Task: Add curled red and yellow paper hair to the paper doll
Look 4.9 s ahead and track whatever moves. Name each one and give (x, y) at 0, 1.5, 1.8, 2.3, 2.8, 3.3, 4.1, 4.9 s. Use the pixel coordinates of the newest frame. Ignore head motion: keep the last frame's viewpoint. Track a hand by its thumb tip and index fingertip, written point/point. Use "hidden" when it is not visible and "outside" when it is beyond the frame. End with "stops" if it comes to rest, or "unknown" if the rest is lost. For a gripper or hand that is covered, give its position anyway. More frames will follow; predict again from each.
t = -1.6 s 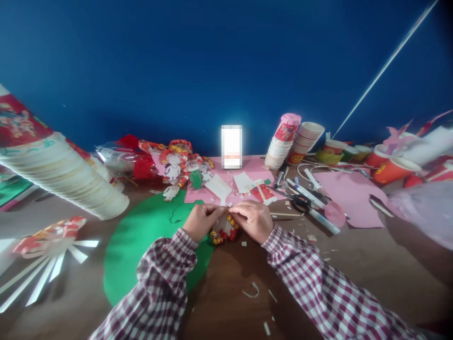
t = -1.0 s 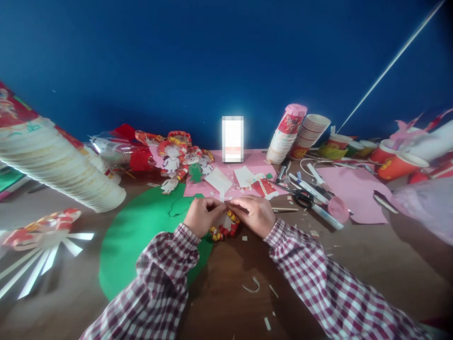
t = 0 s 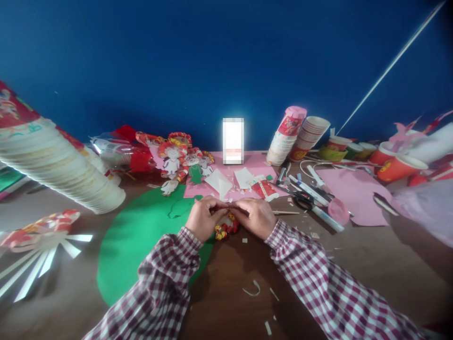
paper cup cutout with curled red and yellow strips: (226, 224) (226, 225) (226, 224) (225, 221) (212, 227) (208, 230) (211, 234) (211, 233)
thin wooden stick: (260, 210) (263, 210) (261, 211) (257, 207) (243, 200) (243, 199) (249, 204) (248, 204)
left hand: (227, 209)/(228, 207) (230, 209)/(231, 206) (228, 207)/(229, 206) (226, 208)/(225, 205) (213, 214)/(210, 208) (210, 223)/(206, 215) stops
right hand: (232, 210)/(228, 207) (233, 209)/(232, 210) (233, 209)/(232, 208) (244, 203)/(238, 196) (251, 223)/(242, 210) (245, 234)/(240, 226) (239, 231)/(239, 226) (240, 232)/(239, 225)

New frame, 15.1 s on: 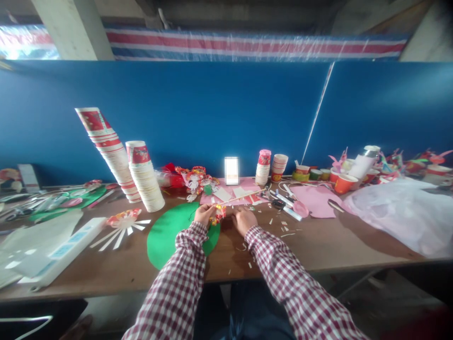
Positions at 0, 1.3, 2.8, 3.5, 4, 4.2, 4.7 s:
right hand: (233, 215)/(234, 214) (233, 215)/(234, 215) (231, 200)/(228, 197) (231, 203)/(227, 201) (232, 204)/(227, 203) stops

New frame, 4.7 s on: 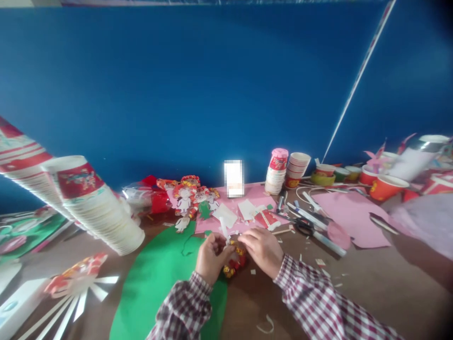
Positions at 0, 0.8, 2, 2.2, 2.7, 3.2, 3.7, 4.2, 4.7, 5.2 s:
paper cup cutout with curled red and yellow strips: (234, 260) (237, 265) (240, 287) (238, 281) (237, 289) (235, 286) (236, 287) (237, 293) stops
thin wooden stick: (262, 236) (277, 240) (263, 245) (264, 244) (264, 244) (264, 240) (264, 239) (266, 244) stops
left hand: (233, 245)/(225, 242) (234, 246)/(235, 246) (236, 247)/(236, 245) (233, 245)/(234, 245) (233, 244)/(234, 241) (232, 243)/(231, 242) (232, 242)/(232, 242) (235, 245)/(236, 244) (235, 246)/(236, 245) (232, 242)/(234, 251)
right hand: (244, 240)/(238, 240) (251, 232)/(244, 227) (242, 244)/(233, 237) (244, 241)/(236, 235) (242, 242)/(237, 238) (243, 241)/(237, 238) (244, 241)/(237, 239) (241, 244)/(234, 236) (241, 243)/(233, 241) (242, 243)/(235, 242)

